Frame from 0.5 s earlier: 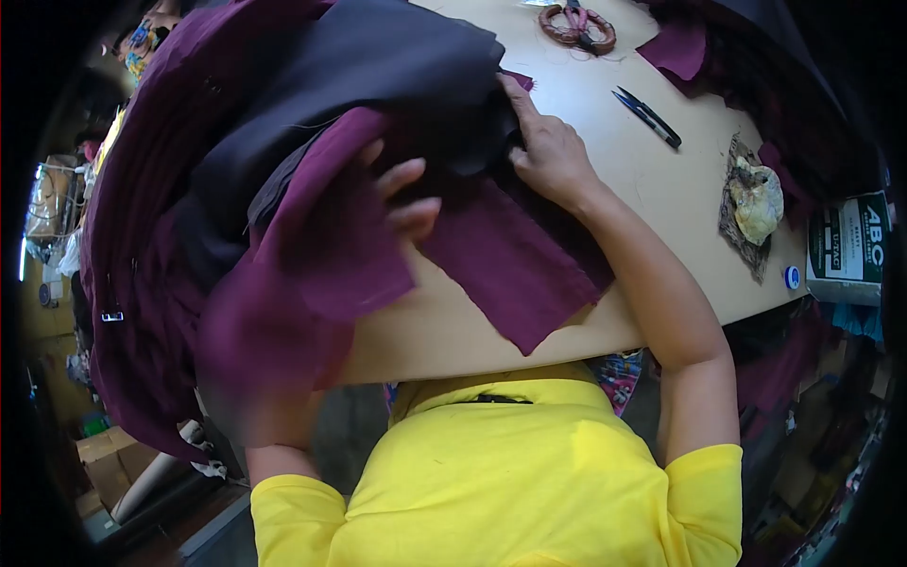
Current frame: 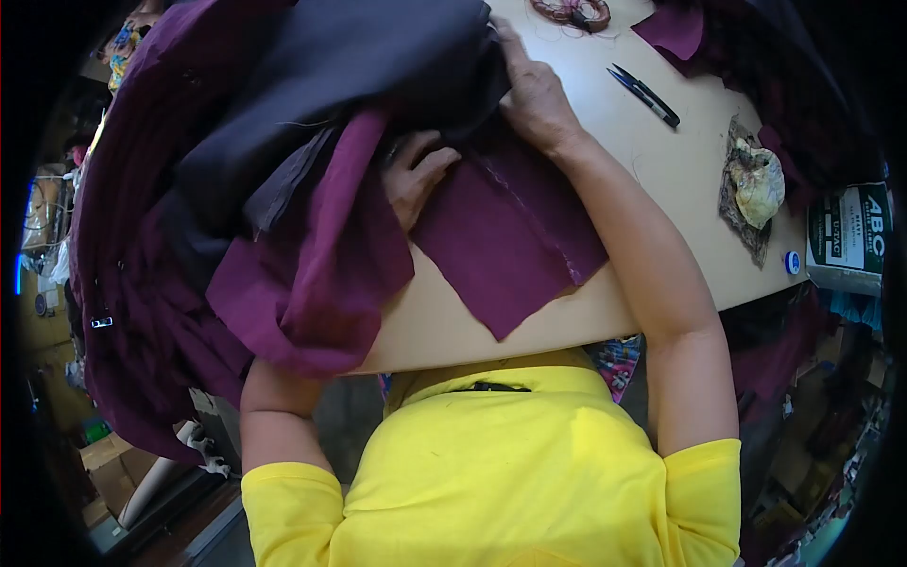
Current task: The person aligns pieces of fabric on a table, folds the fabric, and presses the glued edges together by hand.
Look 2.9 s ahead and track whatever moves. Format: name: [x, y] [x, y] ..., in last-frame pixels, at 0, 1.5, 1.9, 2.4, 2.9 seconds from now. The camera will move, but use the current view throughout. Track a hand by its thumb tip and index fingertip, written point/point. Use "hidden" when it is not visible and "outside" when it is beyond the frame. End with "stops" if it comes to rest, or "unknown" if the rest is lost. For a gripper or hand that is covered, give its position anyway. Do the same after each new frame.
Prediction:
maroon fabric piece with glued seam: [503, 238] [525, 213] stops
dark gray fabric: [354, 71] [347, 100] stops
loosely folded maroon fabric: [315, 262] [339, 280] [337, 285] stops
left hand: [447, 157]/[448, 144] [510, 291]/[551, 256] [525, 302]/[565, 277] [497, 273]/[531, 234] [498, 278]/[551, 252]
right hand: [515, 89]/[500, 17] [601, 218]/[596, 170] [602, 220]/[593, 175] [596, 191]/[589, 129] [594, 183]/[581, 128]

